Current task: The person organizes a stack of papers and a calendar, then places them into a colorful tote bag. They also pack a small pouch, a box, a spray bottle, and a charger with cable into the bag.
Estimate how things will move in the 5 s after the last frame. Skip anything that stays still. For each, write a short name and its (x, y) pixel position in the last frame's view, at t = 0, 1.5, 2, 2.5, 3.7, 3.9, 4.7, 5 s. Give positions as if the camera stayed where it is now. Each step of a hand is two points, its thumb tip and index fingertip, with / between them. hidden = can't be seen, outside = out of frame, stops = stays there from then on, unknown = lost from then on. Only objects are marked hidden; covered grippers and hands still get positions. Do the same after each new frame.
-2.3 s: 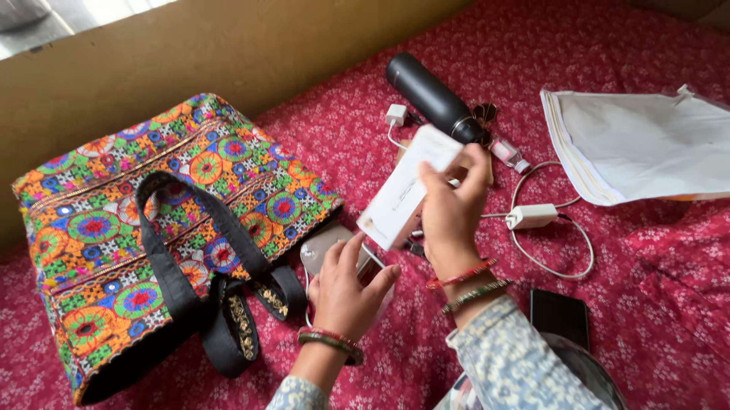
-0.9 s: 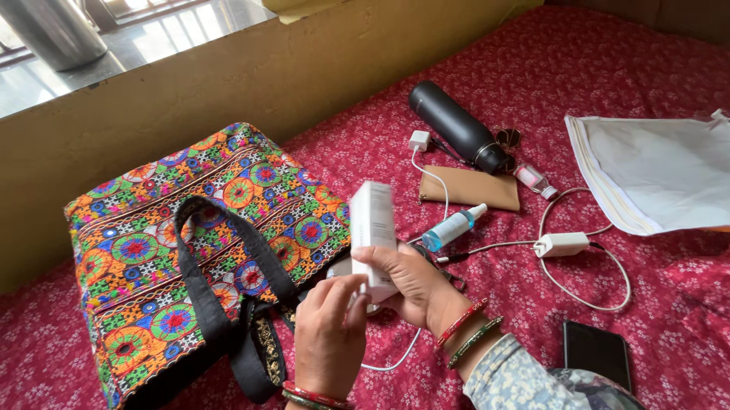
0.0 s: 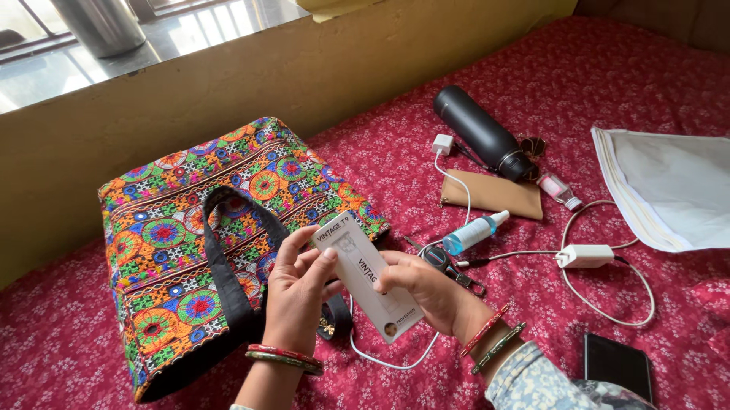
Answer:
white Vintage T9 box: (367, 276) (332, 268) (296, 295) (243, 287) hidden hidden hidden hidden
colorful embroidered tote bag: (228, 248) (236, 234) (225, 234) (222, 234) (185, 230) (187, 230) (227, 240) (230, 237)
left hand: (330, 252)/(320, 229) (213, 291)/(200, 290) (171, 264)/(167, 258) (167, 311)/(160, 288) (142, 302)/(142, 285) (153, 303)/(150, 284) (226, 342)/(213, 313) (278, 293)/(262, 275)
right hand: (379, 281)/(357, 271) (370, 287)/(366, 287) (332, 304)/(332, 313) (256, 281)/(253, 297) (191, 279)/(181, 272) (200, 283)/(186, 279) (297, 292)/(288, 287) (422, 212)/(410, 211)

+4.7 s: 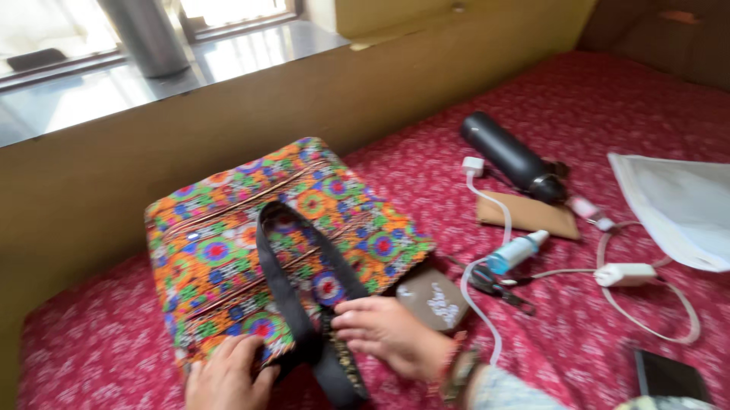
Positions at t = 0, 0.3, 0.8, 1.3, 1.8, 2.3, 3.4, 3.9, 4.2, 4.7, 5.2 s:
colorful embroidered tote bag: (279, 260) (267, 263) (260, 248) stops
blue spray bottle: (516, 252) (516, 252) (504, 267) (509, 261) (516, 264) (548, 230) (514, 255) (491, 276) (468, 297) (445, 306) (418, 315)
large white charger with cable: (626, 274) (626, 274) (626, 274) (626, 274) (626, 274) (626, 274) (626, 274) (626, 274) (640, 281) (566, 241) (489, 281)
left hand: (271, 367)/(257, 335) (327, 316)/(310, 296) (480, 276)/(470, 275) (510, 278)/(486, 258) (510, 299)/(485, 280) (515, 288)/(490, 277) (521, 288)/(488, 280) (486, 313)/(459, 295) (464, 334)/(436, 311) (440, 340)/(408, 333) (397, 342)/(373, 326)
right hand: (353, 315)/(341, 309) (481, 235)/(467, 233) (522, 252)/(516, 266) (511, 249)/(504, 253) (515, 233)/(512, 235) (535, 215)/(537, 208) (546, 219)/(546, 213) (599, 244)/(657, 262) (581, 255)/(630, 270) (565, 248)/(565, 240) (502, 279)/(497, 233)

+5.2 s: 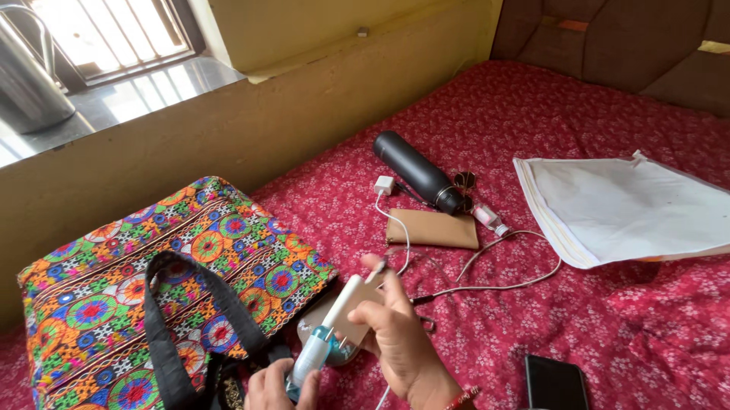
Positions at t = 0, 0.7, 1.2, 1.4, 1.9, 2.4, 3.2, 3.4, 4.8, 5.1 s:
blue spray bottle: (314, 351) (336, 371) (306, 330) (302, 334) (301, 330) stops
large white charger with cable: (355, 311) (336, 298) (336, 304) (331, 311) (324, 353) (355, 273) (347, 294) (347, 305) (342, 342) (335, 335)
left hand: (314, 377)/(288, 365) (338, 394)/(313, 379) (316, 355)/(286, 349) (311, 354)/(285, 341) (313, 309)/(319, 287) (336, 337)/(343, 343) (329, 317)/(325, 311) (333, 307)/(325, 296) (313, 309)/(318, 310) (293, 293)/(305, 302)
right hand: (359, 309)/(369, 261) (334, 311)/(332, 272) (333, 311)/(331, 278) (327, 317)/(323, 283) (336, 339)/(302, 311) (352, 276)/(361, 246) (349, 303)/(350, 263) (349, 309)/(333, 277) (341, 351)/(319, 316) (339, 340)/(314, 296)

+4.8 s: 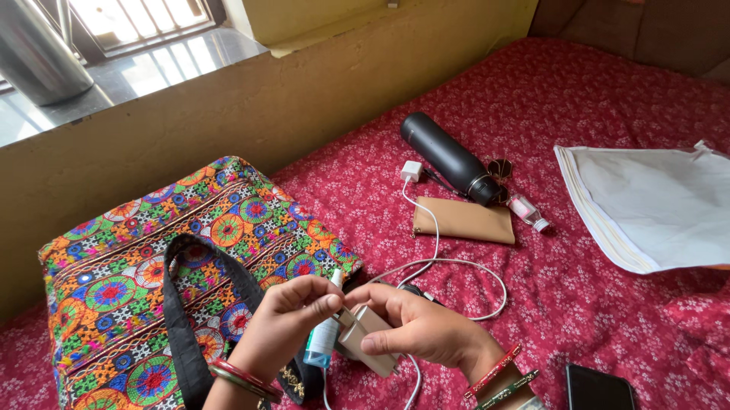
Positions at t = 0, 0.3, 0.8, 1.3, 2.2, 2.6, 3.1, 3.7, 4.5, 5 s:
large white charger with cable: (371, 341) (364, 333) (390, 272) (426, 250) (397, 268) (408, 255) (422, 247) (393, 271) (373, 313) (375, 314)
left hand: (335, 299)/(340, 299) (314, 280)/(326, 291) (377, 315)/(382, 303) (396, 333)/(387, 334) (395, 297)/(384, 299) (397, 306)/(388, 308) (397, 322)/(388, 324) (376, 280)/(366, 279) (361, 281)/(349, 275) (346, 272)/(347, 271)
right hand: (367, 348)/(342, 306) (367, 337)/(338, 286) (395, 264)/(389, 237) (425, 242)/(440, 224) (391, 259)/(399, 240) (419, 253)/(421, 233) (439, 242)/(435, 233) (405, 272)/(397, 241) (383, 281)/(350, 270) (370, 289)/(353, 264)

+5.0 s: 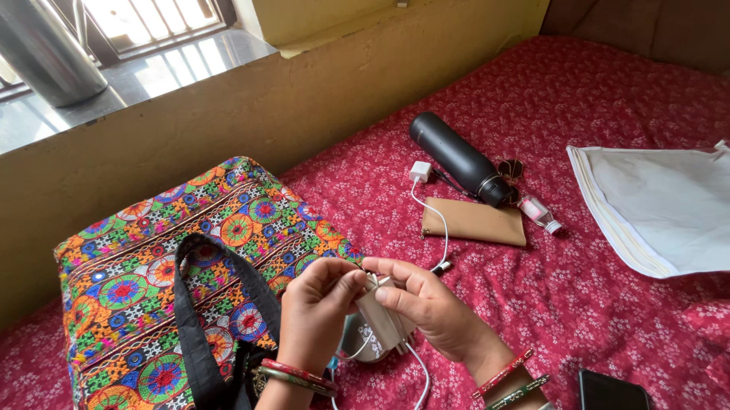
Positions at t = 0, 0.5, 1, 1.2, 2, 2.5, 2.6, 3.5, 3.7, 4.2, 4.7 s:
large white charger with cable: (386, 315) (399, 288) (407, 265) (411, 266) (406, 280) (389, 300) (390, 301) (387, 311) (389, 303) (401, 274) (419, 264)
left hand: (357, 273)/(358, 271) (328, 279)/(345, 281) (401, 322)/(394, 324) (424, 336)/(416, 331) (393, 300)/(378, 295) (370, 288)/(360, 280) (363, 288)/(360, 278) (343, 270)/(343, 261) (345, 276)/(346, 271) (386, 310)/(390, 286) (412, 344)/(409, 319)
right hand: (382, 290)/(363, 265) (410, 255)/(385, 236) (427, 244)/(406, 231) (430, 244)/(420, 225) (403, 262)/(409, 226) (379, 285)/(379, 244) (379, 286)/(376, 244) (391, 295)/(371, 254) (397, 282)/(377, 242) (417, 260)/(409, 224) (424, 250)/(430, 221)

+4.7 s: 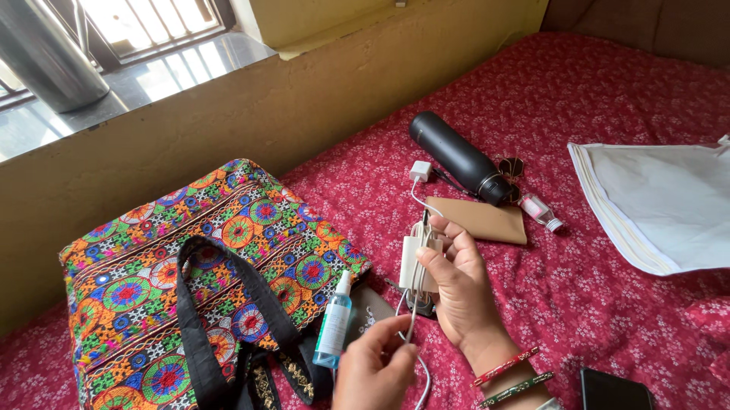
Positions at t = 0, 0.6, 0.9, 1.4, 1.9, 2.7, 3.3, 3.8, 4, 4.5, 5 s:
large white charger with cable: (420, 264) (397, 281) (408, 273) (431, 259) (399, 279) (399, 285) (399, 286) (398, 289) (396, 293) (406, 280) (397, 292)
left hand: (414, 344)/(411, 320) (374, 284)/(377, 279) (368, 310)/(364, 301) (394, 328)/(392, 321) (390, 292)/(371, 269) (380, 279)/(376, 268) (375, 281)/(379, 272) (372, 284)/(382, 274) (372, 281)/(378, 274) (396, 310)/(391, 271) (389, 294)/(372, 274)
right hand: (424, 251)/(430, 221) (394, 275)/(403, 230) (410, 261)/(418, 224) (438, 248)/(449, 218) (403, 268)/(413, 222) (397, 273)/(393, 232) (397, 275)/(388, 243) (394, 278)/(384, 247) (390, 281)/(379, 252) (406, 268)/(395, 235) (397, 278)/(382, 245)

